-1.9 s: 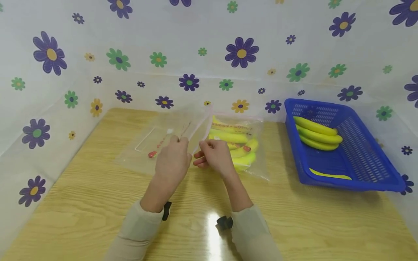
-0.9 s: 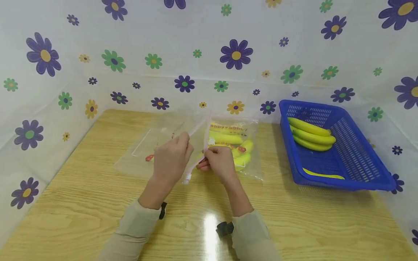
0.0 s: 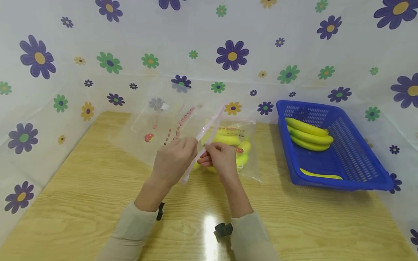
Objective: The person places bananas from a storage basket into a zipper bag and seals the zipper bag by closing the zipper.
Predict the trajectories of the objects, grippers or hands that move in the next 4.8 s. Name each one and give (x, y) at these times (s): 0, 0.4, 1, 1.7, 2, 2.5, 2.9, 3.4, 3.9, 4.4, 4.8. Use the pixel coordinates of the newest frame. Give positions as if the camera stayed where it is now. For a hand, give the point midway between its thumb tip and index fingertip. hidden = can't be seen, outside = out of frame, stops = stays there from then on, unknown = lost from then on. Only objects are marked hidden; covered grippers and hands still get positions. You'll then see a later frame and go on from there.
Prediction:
clear zipper bag with pink print: (171, 127) (177, 130) (181, 140) (201, 146) (202, 145) (199, 144) (196, 139) (191, 145) stops
left hand: (184, 145) (168, 137) (171, 135) (179, 130) (188, 134) (186, 134) (186, 133) (185, 133) (188, 133) (186, 132) (185, 132)
right hand: (198, 146) (200, 145) (207, 144) (230, 147) (226, 144) (224, 140) (221, 138) (277, 130) (307, 134) (300, 138) (298, 139)

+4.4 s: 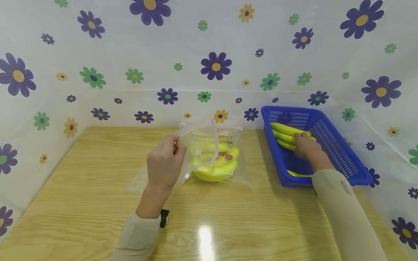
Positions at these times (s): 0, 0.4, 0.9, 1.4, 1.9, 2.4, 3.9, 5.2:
clear zipper bag with pink print: (180, 156) (179, 156) (179, 156) (178, 156) (178, 156) (178, 156) (171, 156) (165, 160)
bunch of yellow bananas: (291, 137) (291, 142) (295, 148) (295, 148) (297, 146) (299, 156) (290, 127) (213, 158)
right hand: (285, 141) (284, 141) (287, 140) (289, 140) (292, 138) (288, 149) (283, 125) (214, 161)

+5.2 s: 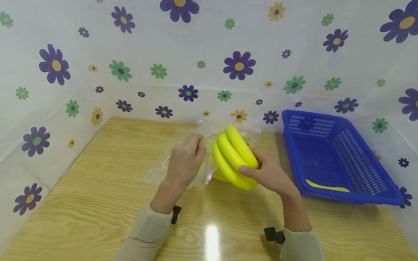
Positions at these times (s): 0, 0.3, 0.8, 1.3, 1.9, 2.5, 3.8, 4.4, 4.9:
clear zipper bag with pink print: (183, 156) (183, 157) (185, 157) (187, 157) (183, 154) (188, 154) (190, 155) (192, 156) (195, 158)
bunch of yellow bananas: (235, 158) (234, 163) (231, 167) (228, 165) (223, 167) (218, 157) (206, 155) (197, 150) (192, 152)
left hand: (195, 140) (197, 140) (199, 141) (202, 142) (196, 137) (195, 137) (195, 136) (200, 141) (214, 156)
right hand: (231, 162) (227, 161) (224, 164) (224, 155) (219, 168) (221, 154) (221, 152) (223, 152) (224, 150)

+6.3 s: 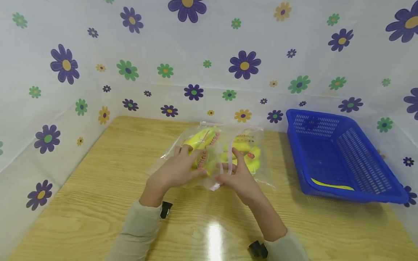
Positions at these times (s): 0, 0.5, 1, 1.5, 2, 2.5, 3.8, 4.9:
clear zipper bag with pink print: (196, 156) (201, 154) (197, 157) (201, 153) (211, 153) (213, 153) (226, 149) (228, 149)
bunch of yellow bananas: (197, 151) (197, 152) (187, 156) (189, 171) (197, 173) (205, 177) (228, 172) (229, 172)
left hand: (199, 158) (196, 133) (183, 133) (179, 135) (183, 137) (187, 141) (200, 158) (185, 137)
right hand: (217, 159) (222, 159) (216, 137) (220, 123) (245, 115) (243, 142) (264, 132) (269, 133)

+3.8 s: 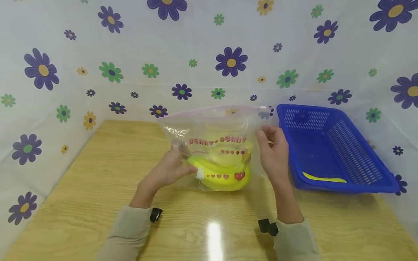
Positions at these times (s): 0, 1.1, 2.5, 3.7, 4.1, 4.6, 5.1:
clear zipper bag with pink print: (216, 149) (218, 149) (217, 153) (202, 156) stops
left hand: (189, 159) (172, 138) (163, 120) (242, 135) (241, 139) (235, 138) (236, 143)
right hand: (252, 130) (258, 130) (262, 129) (249, 137) (241, 141) (244, 141) (241, 143)

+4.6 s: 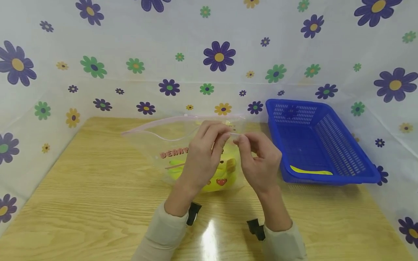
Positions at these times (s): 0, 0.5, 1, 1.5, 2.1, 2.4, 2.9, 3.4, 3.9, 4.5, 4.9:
clear zipper bag with pink print: (188, 154) (187, 156) (184, 156) (184, 157) (185, 158) (188, 158) (189, 157) (195, 156) (199, 155) (203, 154) (203, 152)
left hand: (222, 134) (224, 139) (217, 140) (216, 140) (216, 142) (214, 139) (214, 140) (209, 135) stops
right hand: (231, 137) (228, 139) (222, 140) (225, 139) (222, 143) (229, 138) (223, 139) (228, 135) (221, 137) stops

